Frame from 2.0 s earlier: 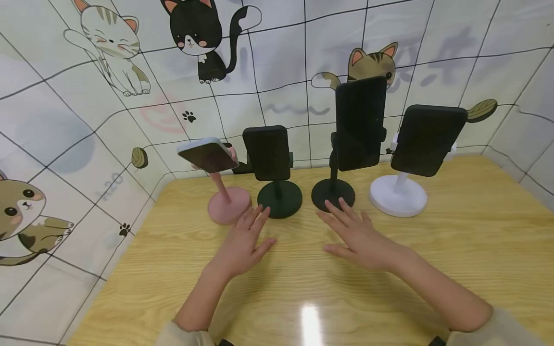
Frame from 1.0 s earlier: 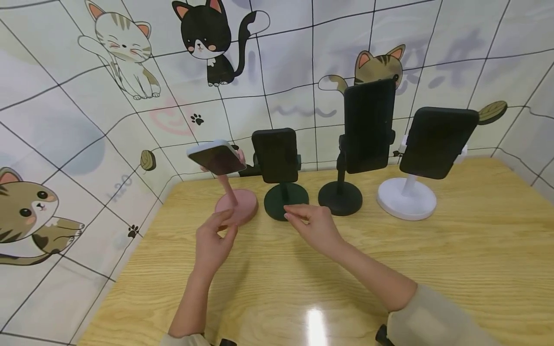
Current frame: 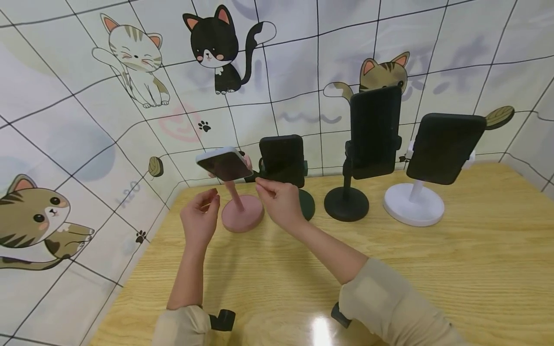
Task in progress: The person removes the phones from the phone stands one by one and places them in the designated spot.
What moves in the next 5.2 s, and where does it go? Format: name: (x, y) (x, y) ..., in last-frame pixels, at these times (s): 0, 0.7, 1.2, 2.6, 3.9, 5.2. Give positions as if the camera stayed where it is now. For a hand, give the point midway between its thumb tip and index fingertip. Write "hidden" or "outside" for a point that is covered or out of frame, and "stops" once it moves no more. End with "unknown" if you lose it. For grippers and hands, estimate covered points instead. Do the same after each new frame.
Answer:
pink phone stand: (235, 199) (235, 199) (236, 198) (235, 200) (247, 223) (304, 228)
phone in light blue case: (224, 164) (224, 164) (224, 165) (215, 172) (231, 184) (308, 196)
left hand: (220, 194) (211, 177) (217, 173) (215, 181) (228, 194) (297, 208)
right hand: (259, 184) (251, 170) (250, 164) (245, 168) (263, 183) (344, 198)

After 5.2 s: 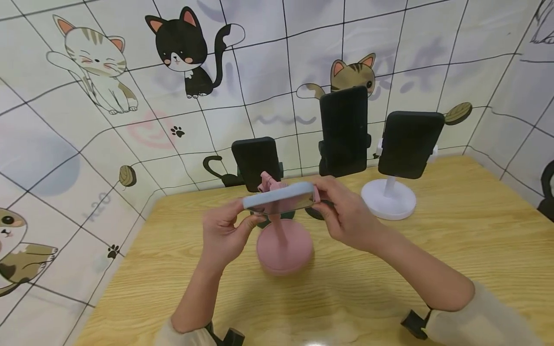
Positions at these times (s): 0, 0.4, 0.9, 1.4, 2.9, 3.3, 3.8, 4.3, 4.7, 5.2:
pink phone stand: (280, 231) (300, 232) (312, 238) (316, 245) (316, 246) (316, 246) (316, 248) (317, 248) (315, 247) (305, 261)
phone in light blue case: (280, 198) (311, 205) (334, 210) (343, 215) (343, 219) (343, 222) (345, 221) (345, 221) (345, 221) (340, 218)
left hand: (270, 211) (293, 214) (308, 220) (314, 223) (313, 225) (313, 226) (314, 226) (309, 213) (324, 211) (326, 222)
right hand: (314, 198) (337, 204) (356, 210) (362, 216) (361, 219) (361, 221) (364, 218) (370, 217) (331, 233) (309, 208)

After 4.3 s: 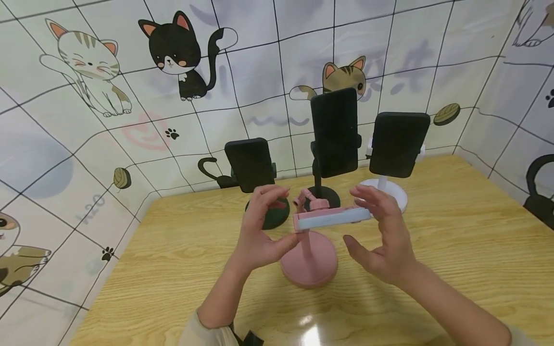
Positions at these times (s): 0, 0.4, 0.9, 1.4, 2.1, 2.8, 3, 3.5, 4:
pink phone stand: (307, 246) (306, 245) (297, 259) stops
left hand: (300, 212) (314, 210) (317, 221) (321, 218) stops
right hand: (358, 215) (318, 230) (298, 206) (308, 206) stops

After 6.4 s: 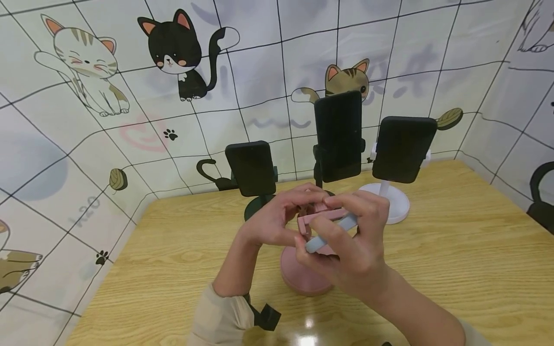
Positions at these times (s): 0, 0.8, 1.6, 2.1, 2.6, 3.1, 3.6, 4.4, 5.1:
pink phone stand: (298, 263) (305, 236) (306, 234) (307, 235) (291, 248) (248, 237) (217, 222) (207, 205) (211, 205)
phone in light blue case: (332, 234) (335, 240) (334, 252) (342, 258) (364, 252) (383, 248) (396, 255) (394, 263) (385, 269)
left hand: (326, 225) (326, 209) (326, 208) (325, 210) (300, 202) (244, 195) (208, 181) (199, 165) (204, 165)
right hand: (310, 227) (311, 237) (312, 254) (320, 262) unknown

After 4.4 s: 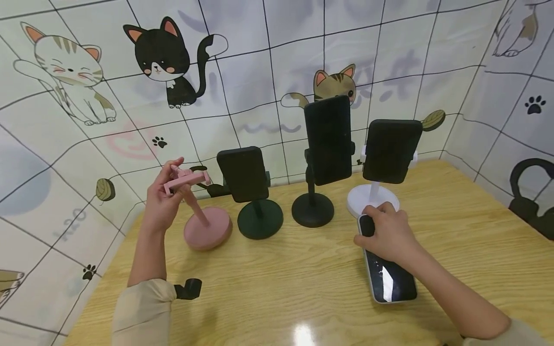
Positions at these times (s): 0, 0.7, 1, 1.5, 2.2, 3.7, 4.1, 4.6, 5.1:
pink phone stand: (199, 212) (204, 212) (203, 211) (203, 212) (202, 212) (201, 212) (200, 213) (217, 230) (217, 230)
phone in light blue case: (387, 262) (380, 268) (373, 272) (374, 274) (371, 276) (369, 279) (368, 278) (355, 275) (355, 275)
left hand: (190, 173) (196, 172) (195, 174) (195, 172) (194, 170) (192, 170) (180, 170) (213, 181) (235, 178)
right hand: (364, 227) (356, 235) (348, 239) (348, 241) (347, 246) (347, 245) (346, 244) (305, 219) (276, 182)

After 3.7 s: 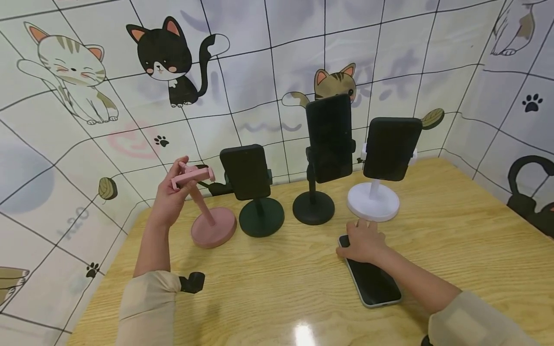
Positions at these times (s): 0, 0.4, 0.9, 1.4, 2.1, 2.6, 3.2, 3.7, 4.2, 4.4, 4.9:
pink phone stand: (204, 210) (204, 210) (222, 226) stops
phone in light blue case: (370, 273) (370, 272) (359, 266) stops
dark green phone stand: (260, 210) (260, 210) (260, 210) (260, 210) (260, 210) (259, 210) (258, 210) (259, 211) (260, 211) (265, 211) (275, 217)
black phone: (246, 172) (246, 172) (246, 172) (246, 172) (246, 173) (247, 172) (247, 175) (251, 178) (255, 178) (257, 178) (265, 178)
left hand: (194, 169) (183, 168) (216, 178) (238, 176) (238, 177) (238, 178) (238, 180) (241, 183) (244, 184) (246, 184) (254, 186)
right hand: (348, 242) (347, 241) (306, 216) (278, 180) (269, 177) (269, 177) (270, 179) (272, 182) (276, 183) (278, 182) (290, 183)

